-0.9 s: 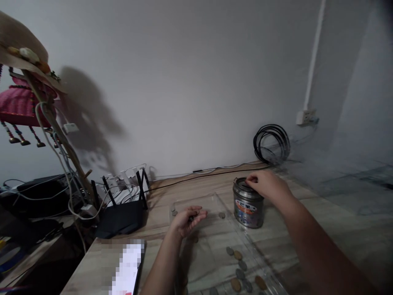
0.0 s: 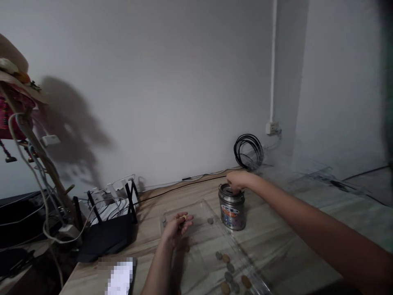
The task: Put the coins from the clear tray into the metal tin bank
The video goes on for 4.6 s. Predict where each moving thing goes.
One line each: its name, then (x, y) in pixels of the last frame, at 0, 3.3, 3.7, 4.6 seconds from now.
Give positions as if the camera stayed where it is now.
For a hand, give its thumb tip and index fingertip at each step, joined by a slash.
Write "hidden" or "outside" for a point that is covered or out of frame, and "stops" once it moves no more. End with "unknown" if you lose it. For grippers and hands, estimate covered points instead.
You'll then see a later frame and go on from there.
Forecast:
left hand: (186, 217)/(186, 213) (184, 218)/(186, 212) (185, 214)/(192, 215) (182, 209)/(190, 212)
right hand: (238, 193)/(235, 191) (215, 186)/(212, 188) (193, 223)/(191, 222) unknown

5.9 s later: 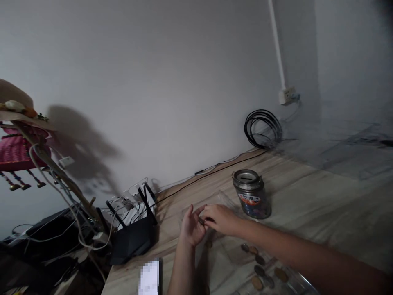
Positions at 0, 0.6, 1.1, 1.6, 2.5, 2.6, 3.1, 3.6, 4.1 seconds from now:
left hand: (196, 205)/(207, 207) (197, 210)/(201, 208) (196, 210)/(200, 208) (196, 209)/(200, 208) (185, 203)/(199, 202) (184, 203)/(200, 199) (193, 204)/(207, 202) (199, 211)/(204, 208) (199, 211)/(203, 209)
right hand: (205, 224)/(203, 226) (242, 176)/(246, 177) (240, 174)/(245, 178) (241, 178)/(240, 178) (231, 175)/(229, 177) unknown

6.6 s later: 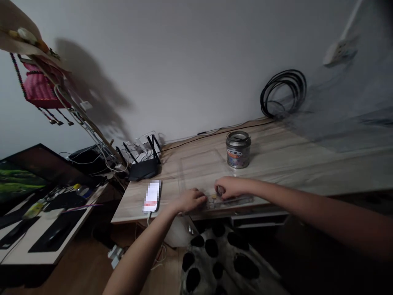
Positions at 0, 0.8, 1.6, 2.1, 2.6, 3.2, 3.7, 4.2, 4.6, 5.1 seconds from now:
right hand: (225, 200)/(218, 195) (227, 201)/(224, 199) (238, 196)/(236, 196) (236, 199)/(231, 200) (236, 200)/(229, 203) (223, 199)/(216, 193) (202, 183)/(204, 182) (224, 188)/(223, 188) (226, 189)/(222, 188) (219, 198)/(210, 194)

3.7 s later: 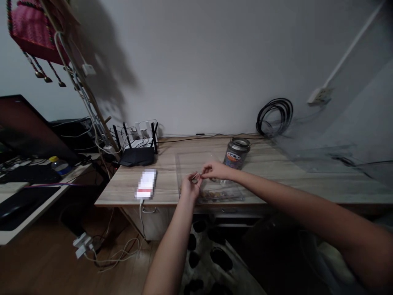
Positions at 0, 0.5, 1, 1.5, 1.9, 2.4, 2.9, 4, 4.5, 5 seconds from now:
handful of mixed coins: (194, 180) (191, 182) hidden hidden hidden (182, 184) (184, 213) (173, 204) (166, 210) (182, 179)
left hand: (194, 175)/(196, 172) (192, 173)/(193, 175) (198, 180)/(195, 182) (189, 190)/(191, 185) (195, 188)/(196, 186) (187, 176)/(188, 174) (182, 202)/(187, 193) (167, 189)/(169, 196) (165, 199)/(163, 203) (180, 174)/(183, 169)
right hand: (202, 176)/(202, 176) (218, 184)/(217, 184) (221, 186)/(217, 184) (214, 192)/(206, 188) unknown

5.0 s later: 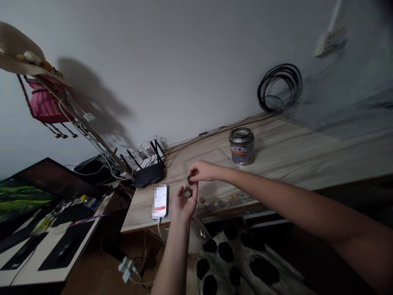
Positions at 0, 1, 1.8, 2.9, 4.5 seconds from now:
handful of mixed coins: (187, 193) (199, 163) stops
left hand: (185, 188)/(186, 183) (199, 154)/(203, 158) (199, 162)/(202, 158) (202, 163)/(203, 158) (196, 157)/(206, 157)
right hand: (193, 181)/(190, 181) (216, 139)/(213, 139) (241, 130)/(242, 131) (238, 129)/(238, 129) (242, 132)/(242, 133)

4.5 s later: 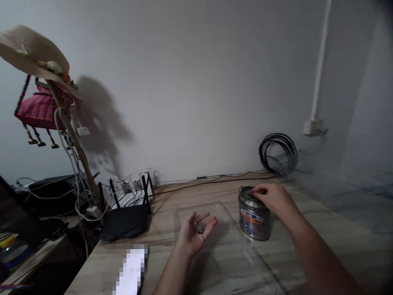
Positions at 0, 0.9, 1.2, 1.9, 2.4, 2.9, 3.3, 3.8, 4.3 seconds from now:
left hand: (197, 212)/(208, 214) (203, 220)/(207, 217) (205, 227)/(209, 218) (200, 216)/(208, 216) (200, 216)/(208, 216) (196, 209)/(212, 215) (199, 211)/(210, 214) (197, 210)/(206, 211) (192, 204)/(207, 204)
right hand: (255, 191)/(254, 192) (206, 218)/(203, 220) (253, 187)/(251, 188) (214, 217)/(210, 216) (249, 188)/(249, 190) unknown

